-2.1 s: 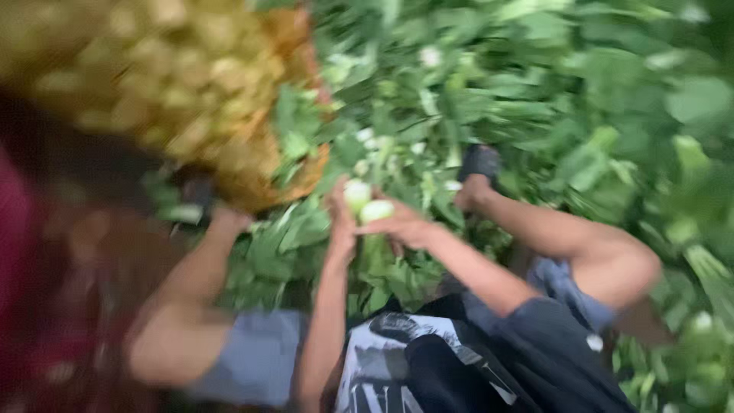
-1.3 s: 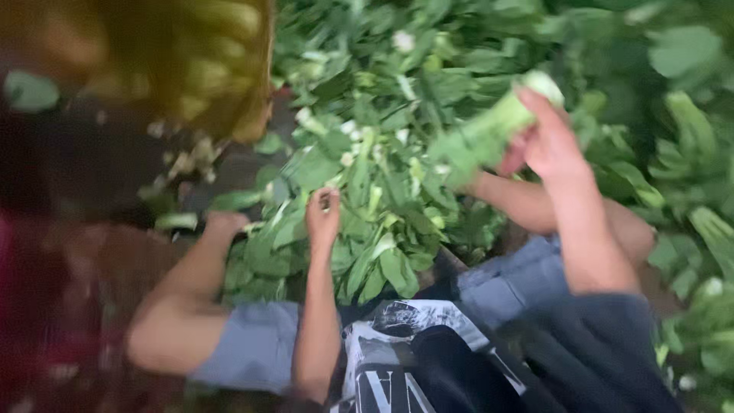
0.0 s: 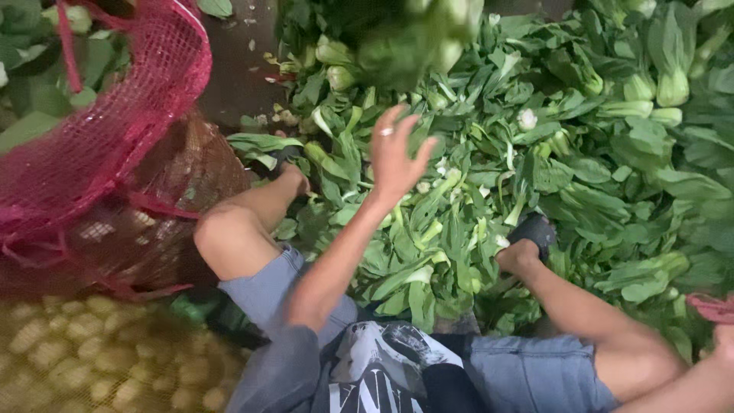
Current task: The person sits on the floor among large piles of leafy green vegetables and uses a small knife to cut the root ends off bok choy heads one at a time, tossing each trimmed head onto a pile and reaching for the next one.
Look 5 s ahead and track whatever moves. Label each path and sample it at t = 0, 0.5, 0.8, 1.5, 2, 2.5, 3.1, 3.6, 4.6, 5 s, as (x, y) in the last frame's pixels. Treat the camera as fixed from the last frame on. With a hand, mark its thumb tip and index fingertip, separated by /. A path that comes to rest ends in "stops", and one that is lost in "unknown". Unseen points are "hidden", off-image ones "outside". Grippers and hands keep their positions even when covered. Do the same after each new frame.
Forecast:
small knife with pink handle: (713, 307) (701, 317) (678, 324) (667, 317) (659, 311) (688, 276) (553, 245) (457, 223) (642, 264) (732, 284)
bok choy head: hidden hidden hidden hidden (406, 152) (407, 155) (436, 196) (446, 208) (439, 258) hidden
left hand: (435, 142)/(421, 117) (400, 61)/(400, 21) (382, 117)/(403, 70) (378, 161)/(402, 122) (435, 158)/(400, 148) (425, 166)/(385, 141) (450, 218)/(423, 172) (456, 232)/(438, 191) (433, 223)/(434, 200) (378, 188)/(388, 164)
right hand: (509, 237)/(510, 238) (711, 306)/(710, 307) (697, 309)/(697, 311) unknown

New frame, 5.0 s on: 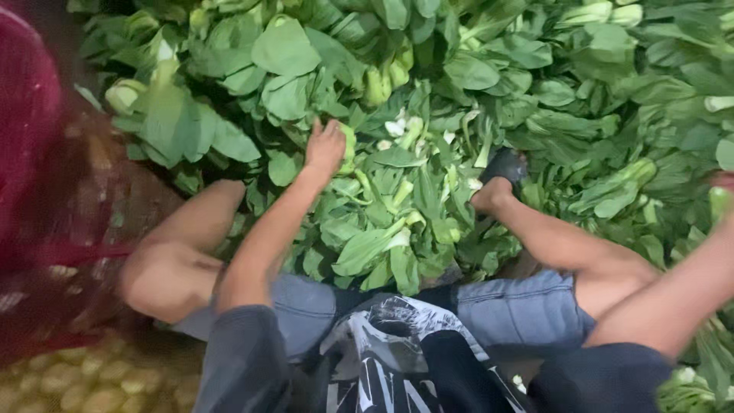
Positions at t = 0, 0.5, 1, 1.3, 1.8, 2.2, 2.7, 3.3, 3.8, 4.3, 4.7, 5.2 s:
small knife with pink handle: (723, 180) (449, 194) (490, 147) (546, 166) (647, 202) (456, 183) (450, 190) (551, 125) (489, 167) (431, 206) hidden hidden
bok choy head: (342, 145) (414, 182) (423, 184) (459, 220) hidden hidden hidden hidden hidden hidden hidden hidden
bok choy head: (314, 168) (314, 168) (314, 168) (314, 168) (339, 173) (414, 180) (423, 188) (482, 195) (461, 202) (446, 223) (467, 187) (417, 248)
bok choy head: hidden (343, 135) (343, 135) (343, 135) (343, 135) (343, 135) (343, 135) (343, 125) (407, 161) (418, 185) (428, 211) (392, 233)
left hand: (339, 154)/(344, 125) (436, 201)/(423, 168) (437, 196)/(431, 167) (417, 171)/(423, 165) (344, 175)/(338, 157) (432, 207)/(417, 164) (440, 209)/(417, 169) (358, 140)/(364, 112) (415, 189)/(400, 140) (425, 215)/(413, 166) (430, 236)/(427, 187) (391, 183)/(390, 173)
right hand: (731, 169)/(695, 156) (479, 178)/(470, 194) (482, 158)/(467, 173) (478, 191)/(475, 180) (658, 167)/(648, 160) (477, 180)/(471, 187) (478, 177)/(471, 196) (517, 171)/(505, 147) (450, 219)/(466, 187) (437, 226)/(450, 205) (453, 209)/(468, 180) (422, 221)/(407, 211)

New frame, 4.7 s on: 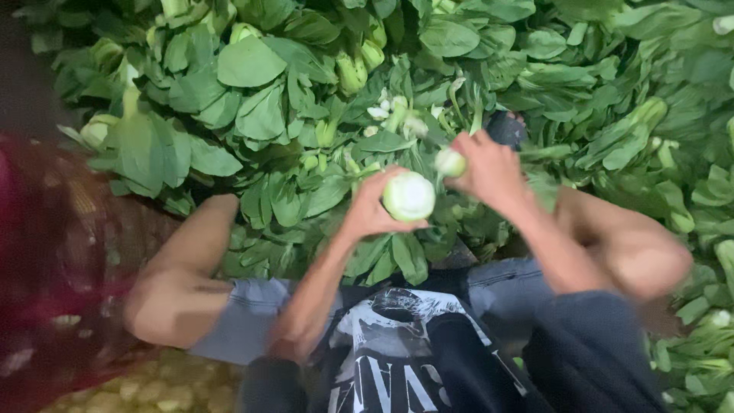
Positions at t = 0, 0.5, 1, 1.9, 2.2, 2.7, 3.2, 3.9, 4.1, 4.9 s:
small knife with pink handle: hidden hidden hidden (630, 129) (615, 109) (490, 120) (419, 178) (477, 126) (493, 112) (433, 171)
bok choy head: (452, 163) (419, 233) hidden hidden hidden hidden hidden hidden hidden hidden
bok choy head: (408, 197) (382, 223) hidden hidden hidden hidden hidden hidden hidden hidden
small bok choy head: hidden hidden hidden (373, 197) (382, 183) (382, 190) (396, 167) (421, 167) (483, 187) (449, 197)
left hand: (419, 221)/(409, 170) (373, 171)/(373, 160) (375, 162)/(357, 148) (361, 230)/(341, 218) (388, 194)/(358, 169) (388, 210)/(370, 178) (409, 183)/(399, 163) (419, 152)/(421, 134) (386, 106)/(372, 85) (391, 170)/(398, 145)
right hand: (442, 187)/(453, 154) (414, 204)/(398, 195) (455, 142)/(455, 146) (589, 103)/(578, 109) (616, 98)/(598, 107) (483, 143)/(478, 158) (438, 160)/(439, 178) (430, 180)/(425, 155) (486, 170)/(468, 149) (444, 212)/(455, 179)

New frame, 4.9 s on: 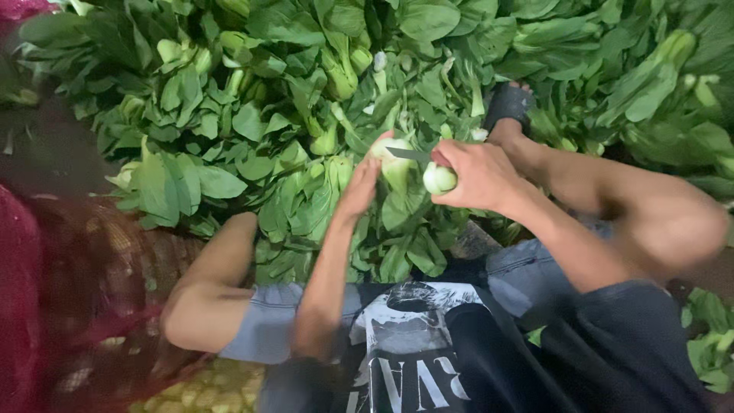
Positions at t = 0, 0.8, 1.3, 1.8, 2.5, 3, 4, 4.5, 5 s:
small knife with pink handle: (417, 155) hidden hidden outside (400, 157) (428, 152) hidden hidden (544, 27)
small bok choy head: (439, 179) (475, 142) (439, 180) (577, 65) (422, 174) (433, 160) (434, 168) (464, 150) (496, 131)
bok choy head: (392, 158) (392, 176) (406, 186) hidden hidden hidden hidden hidden hidden
bok choy head: hidden hidden hidden (338, 177) (383, 150) (394, 157) (399, 188) hidden hidden
large bok choy head: (325, 138) (325, 138) (325, 138) (325, 138) (325, 138) (325, 138) (321, 128) (320, 123) (325, 120)
left hand: (379, 162)/(386, 136) (399, 195)/(395, 167) (357, 160)/(360, 156) (356, 180)/(336, 172) (406, 168)/(385, 135) (411, 178)/(394, 143) (353, 160)/(356, 162) (342, 129)/(311, 116) (346, 131)/(305, 115)
right hand: (437, 195)/(442, 159) (452, 171)/(457, 141) (426, 172)/(421, 162) (600, 38)/(617, 16) (418, 187)/(419, 155) (433, 156)/(440, 140) (425, 188)/(430, 152) (589, 106)/(594, 68) (514, 107)/(511, 76)

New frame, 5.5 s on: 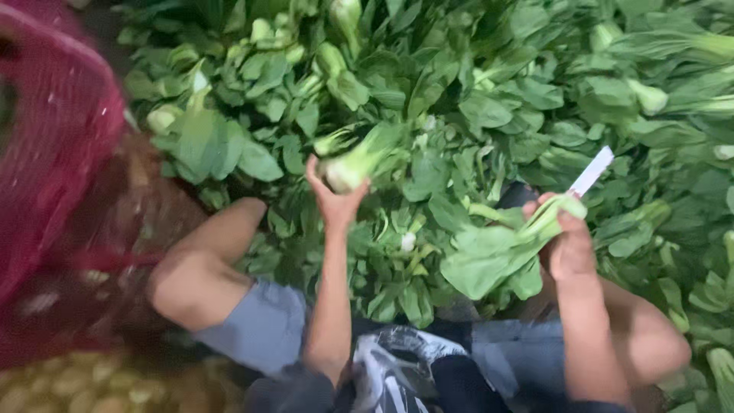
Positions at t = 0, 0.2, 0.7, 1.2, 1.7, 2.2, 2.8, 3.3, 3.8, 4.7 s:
small knife with pink handle: (587, 179) (567, 176) (445, 214) (438, 223) (453, 220) (558, 218) (700, 214) (541, 210) hidden hidden
small bok choy head: (516, 243) (509, 248) (463, 233) (457, 236) (474, 233) (481, 229) (615, 221) (532, 246) (487, 239) (470, 234)
large bok choy head: (361, 163) (357, 160) (410, 190) (422, 207) (430, 214) (433, 213) (617, 176) hidden hidden hidden
small bok choy head: hidden hidden (360, 178) (360, 178) (360, 178) (360, 178) (360, 178) (357, 181) (364, 168) (419, 231)
left hand: (364, 176)/(319, 157) (313, 157)/(317, 135) (426, 221)/(411, 177) (425, 244)/(427, 205) (429, 249)/(434, 213) (426, 226)/(439, 193) (415, 231)/(411, 224) (357, 200)/(344, 174) (371, 177)/(355, 157) (420, 231)/(432, 229)
right hand: (562, 217)/(548, 200) (548, 219)/(529, 203) (457, 238)/(470, 218) (457, 236)/(465, 223) (474, 233)/(480, 218) (450, 246)/(460, 209) (638, 209)/(627, 192) (516, 254)/(529, 236) (462, 252)/(474, 229) (462, 247)/(473, 221)

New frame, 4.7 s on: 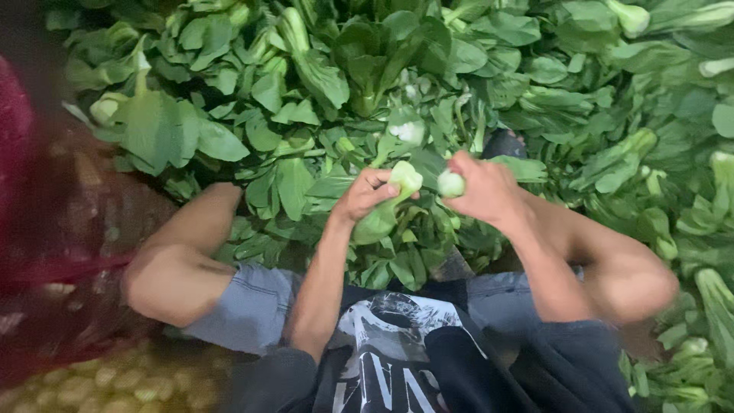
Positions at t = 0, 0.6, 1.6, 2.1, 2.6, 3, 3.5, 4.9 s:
small knife with pink handle: hidden (577, 104) (417, 153) hidden hidden hidden (511, 97) (580, 130)
small bok choy head: (451, 186) (516, 177) (436, 174) (476, 144) (452, 175) hidden hidden hidden
small bok choy head: (398, 189) (508, 160) (473, 148) (455, 143) (432, 184) hidden hidden hidden
bok choy head: hidden hidden (403, 150) (405, 150) (431, 196) hidden hidden hidden
bok choy head: hidden hidden hidden hidden hidden (290, 118) (345, 108) (500, 175)
left hand: (398, 189)/(411, 186) (371, 146)/(372, 156) (413, 162)/(409, 141) (404, 151)/(411, 139) (368, 127)/(372, 133) (308, 130)/(301, 107) (364, 129)/(336, 94) (387, 56)/outside
right hand: (444, 200)/(452, 172) (537, 148)/(527, 133) (430, 184)/(441, 157) (449, 159)/(462, 138) (451, 163)/(443, 159) (448, 140)/(440, 145) (504, 125)/(492, 127) (537, 167)/(532, 149)

